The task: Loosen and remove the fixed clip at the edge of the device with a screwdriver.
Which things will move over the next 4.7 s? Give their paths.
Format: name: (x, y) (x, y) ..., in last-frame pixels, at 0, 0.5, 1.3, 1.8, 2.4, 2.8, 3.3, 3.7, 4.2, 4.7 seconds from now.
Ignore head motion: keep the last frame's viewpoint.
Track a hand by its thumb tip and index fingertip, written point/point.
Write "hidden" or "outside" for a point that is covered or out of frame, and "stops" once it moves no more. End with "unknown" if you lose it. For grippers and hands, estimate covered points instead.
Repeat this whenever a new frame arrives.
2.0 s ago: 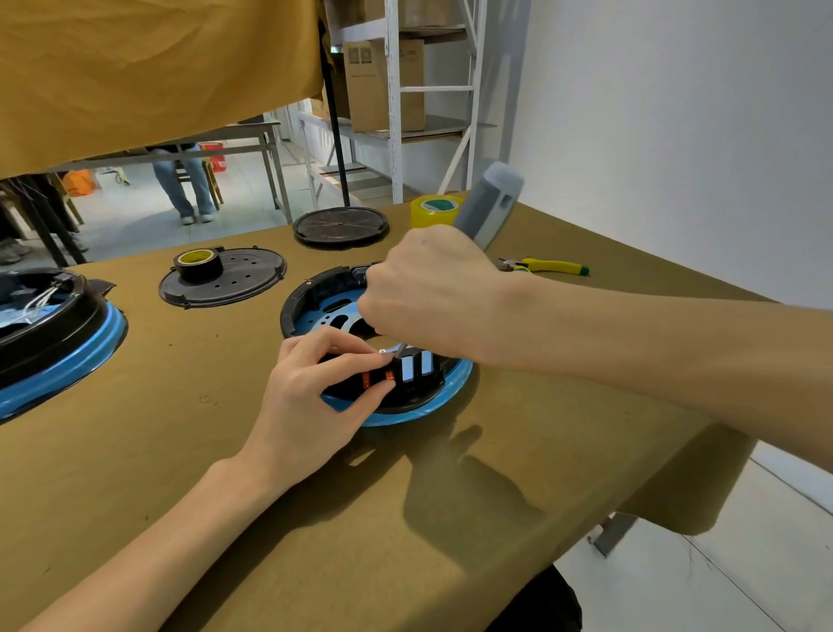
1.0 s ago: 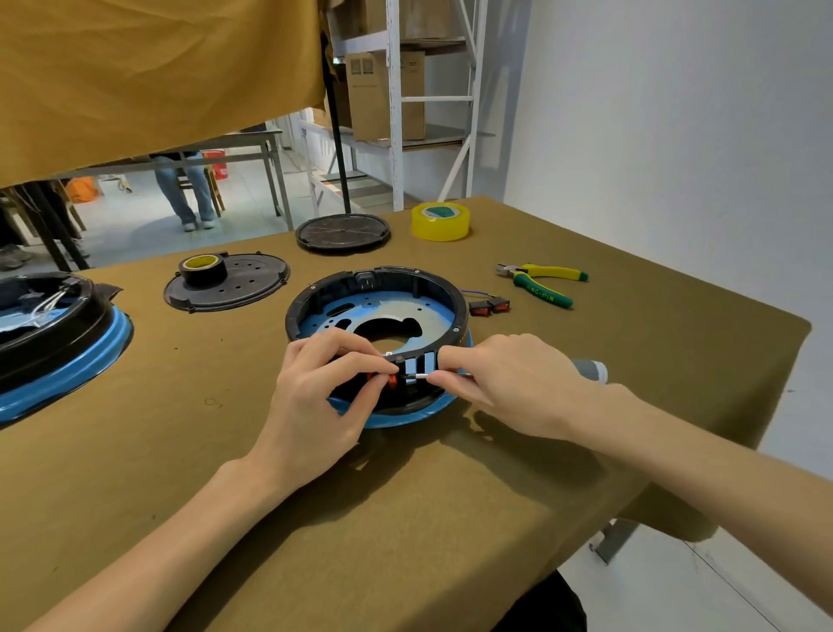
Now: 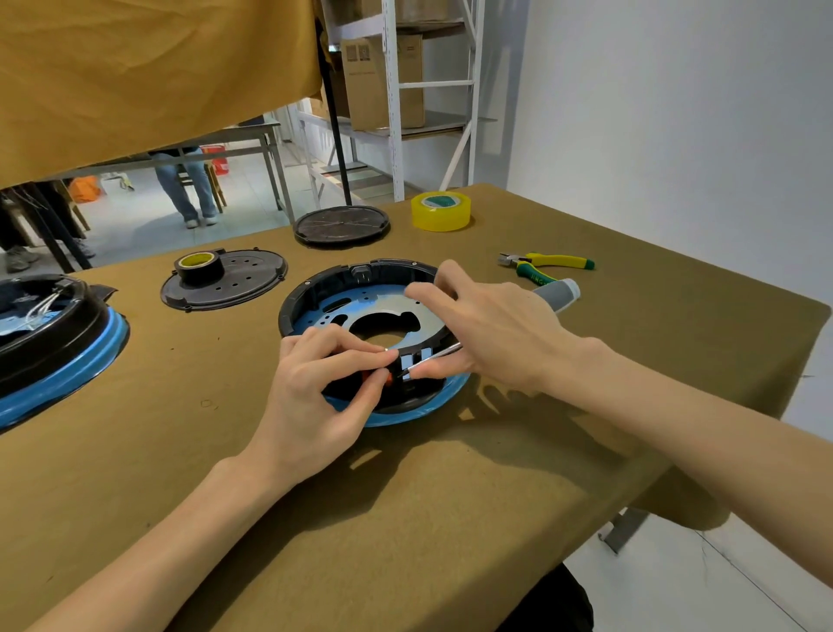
grey-handled screwdriver: (508, 321) (491, 307) (508, 320) (491, 297) (500, 286) (519, 311) (478, 278) (485, 303) (504, 368) (508, 381)
left hand: (381, 374)/(393, 350) (384, 368)/(389, 344) (373, 374)/(385, 356) (375, 373)/(386, 359) (369, 374)/(385, 362) (370, 376)/(385, 363) (365, 373)/(379, 357) (370, 378)/(382, 361) (365, 378)/(381, 361) (363, 380)/(379, 356)
right hand: (412, 369)/(415, 296) (401, 355)/(439, 332) (408, 371)/(422, 341) (399, 357)/(450, 333) (409, 355)/(431, 333) (406, 372)/(439, 349) (392, 362)/(438, 338) (397, 365)/(434, 341) (448, 368)/(469, 347) (408, 361)/(426, 364)

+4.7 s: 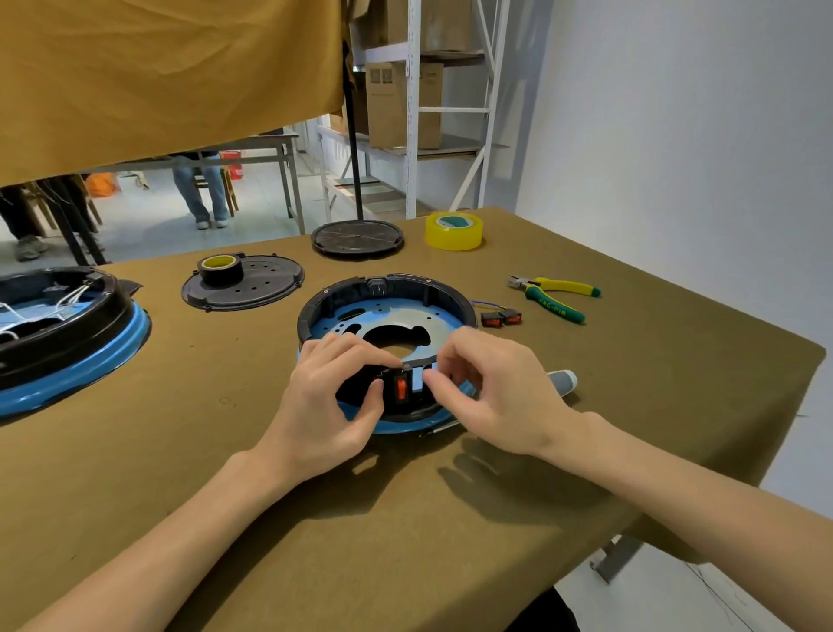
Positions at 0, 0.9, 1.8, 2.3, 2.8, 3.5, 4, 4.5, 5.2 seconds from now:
grey-handled screwdriver: (534, 394) (534, 394) (534, 394) (534, 394) (523, 407) (516, 372) (521, 340) (512, 342) (522, 315)
red and black rocker switch: (401, 387) (421, 389) (486, 342) (511, 324) (517, 324) (517, 324) hidden hidden hidden
left hand: (380, 387)/(396, 365) (393, 393)/(417, 367) (403, 387)/(418, 360) (402, 388)/(416, 361) (400, 391)/(407, 362) (397, 398)/(407, 358) (394, 394)/(407, 356) (400, 395)/(410, 357) (410, 387)/(419, 356)
right hand: (425, 371)/(442, 375) (410, 372)/(436, 391) (508, 334)/(536, 335) (509, 329)/(515, 311) (472, 424)/(498, 413) (459, 386)/(497, 383) (467, 354)/(526, 356) (454, 358)/(514, 353) (439, 366)/(502, 336)

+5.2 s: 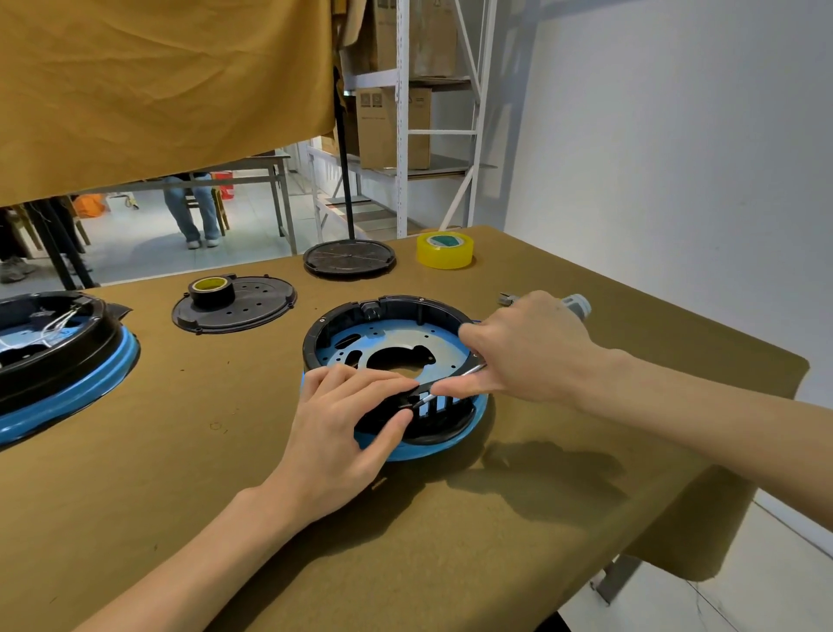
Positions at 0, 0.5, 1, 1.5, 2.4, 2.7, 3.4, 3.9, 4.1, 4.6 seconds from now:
grey-handled screwdriver: (514, 341) (521, 345) (511, 350) (513, 347) (523, 359) (504, 345) (498, 342) (493, 341) (488, 346) (518, 347)
left hand: (404, 410)/(412, 378) (399, 403)/(413, 372) (394, 403)/(407, 371) (391, 403)/(406, 376) (383, 398)/(402, 377) (381, 393)/(402, 379) (393, 401)/(404, 377) (392, 401)/(403, 379) (390, 400)/(403, 380) (380, 397)/(402, 380)
right hand: (433, 388)/(495, 356) (422, 388)/(458, 355) (430, 399)/(450, 370) (438, 396)/(453, 374) (418, 402)/(444, 378) (419, 397)/(437, 378) (422, 401)/(442, 377) (422, 400)/(439, 377) (415, 403)/(444, 381) (417, 403)/(460, 383)

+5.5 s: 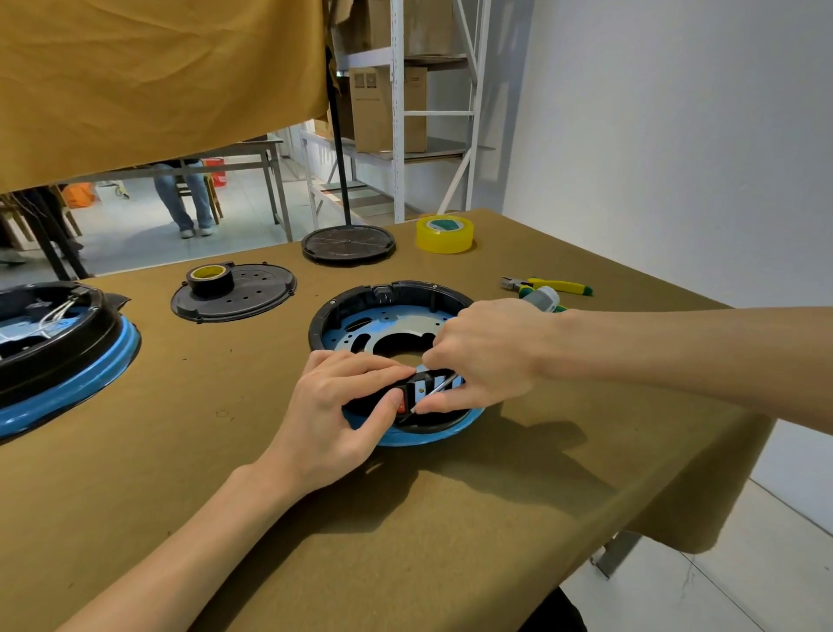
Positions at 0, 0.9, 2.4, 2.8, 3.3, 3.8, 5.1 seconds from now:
grey-handled screwdriver: (501, 334) (533, 387) (528, 381) stops
round black and blue appliance base: (398, 362) (403, 359) (399, 358) (399, 357) (395, 358) (379, 384) (385, 368)
red and black rocker switch: (401, 405) (401, 398) (509, 327) hidden hidden hidden hidden
black power socket: (383, 295) (383, 295) (383, 295) (383, 295) (383, 295) (298, 333) (359, 390)
left hand: (395, 386)/(413, 366) (394, 381)/(406, 360) (385, 386)/(403, 366) (387, 386)/(405, 368) (367, 363)/(384, 352) (291, 328)/(303, 318) (362, 407)/(369, 351)
right hand: (413, 398)/(451, 373) (495, 390)/(506, 383) (509, 332)/(516, 325) (492, 344)/(488, 342) (477, 293)/(471, 301) (424, 317)/(411, 282) (362, 402)/(356, 375)

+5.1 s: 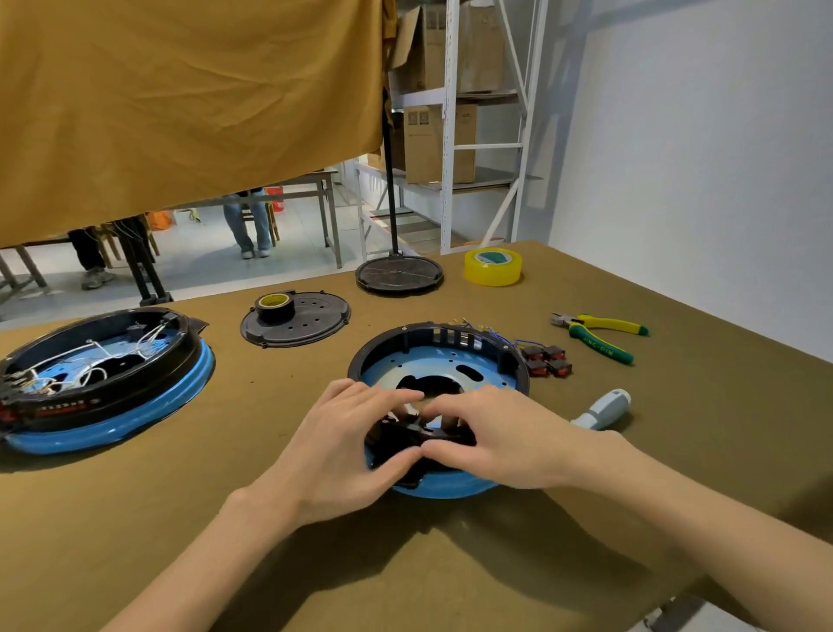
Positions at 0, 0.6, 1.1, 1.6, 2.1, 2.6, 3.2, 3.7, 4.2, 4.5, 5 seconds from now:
black power socket: (416, 430) (434, 425) (431, 426) (428, 423) (435, 418) (435, 415) (425, 421) (424, 421) (422, 418) (446, 389) (548, 361)
left hand: (416, 444)/(424, 390) (414, 434)/(422, 407) (414, 434)/(417, 409) (415, 435)/(417, 403) (415, 435)/(417, 402) (416, 433)/(417, 405) (415, 435)/(412, 413) (416, 436)/(412, 409) (416, 436)/(408, 395) (418, 435)/(406, 398) (418, 438)/(411, 409)
right hand: (417, 440)/(410, 411) (430, 432)/(418, 413) (431, 423)/(423, 419) (430, 420)/(419, 406) (427, 423)/(422, 379) (433, 413)/(425, 385) (432, 414)/(414, 399) (433, 415)/(413, 394) (427, 410)/(410, 391) (445, 384)/(424, 371) (541, 358)/(542, 352)

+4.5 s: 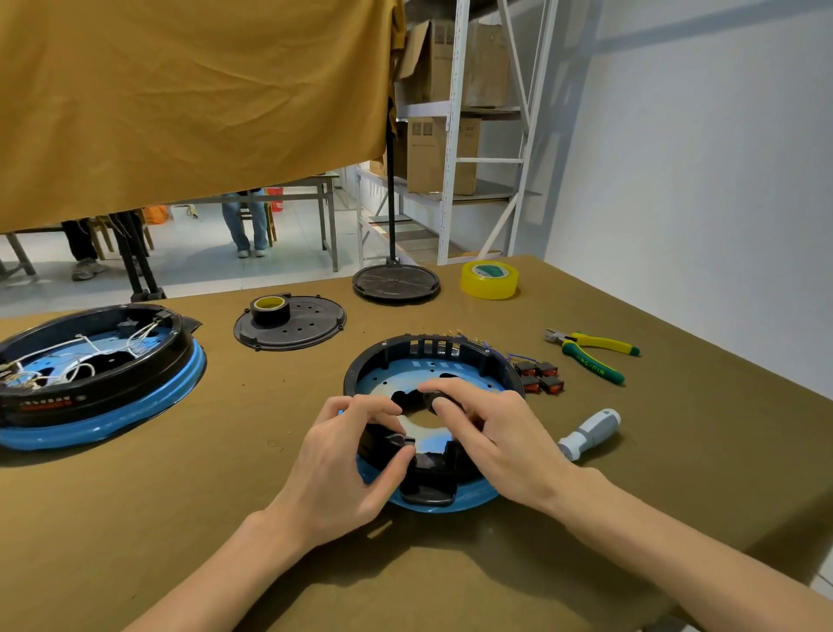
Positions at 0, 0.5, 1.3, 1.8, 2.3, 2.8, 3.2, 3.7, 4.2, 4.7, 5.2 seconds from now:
round black and blue appliance base: (433, 421) (438, 419) (437, 420) (424, 421) (416, 423) (412, 419) (411, 418) (393, 414) (410, 419) (406, 425) (416, 421)
black power socket: (440, 403) (541, 378) (540, 406) (540, 406) (540, 406) (533, 384) (533, 382) hidden hidden hidden hidden
left hand: (410, 448)/(400, 409) (410, 450)/(404, 421) (408, 452)/(413, 437) (420, 437)/(411, 432) (428, 457)/(414, 446) (423, 447)/(409, 440) (416, 446)/(403, 438) (432, 456)/(433, 425) (440, 448)/(447, 417) (417, 470)/(399, 451) (402, 465)/(387, 419)
right hand: (439, 398)/(419, 383) (534, 374)/(535, 368) (522, 358)/(515, 365) (480, 377)/(482, 405) (531, 350)/(521, 356) (539, 383)/(531, 374) (500, 381)/(491, 360) (466, 425)/(447, 387) (478, 373)/(464, 370) (458, 357)/(441, 343) (472, 387)/(478, 417)

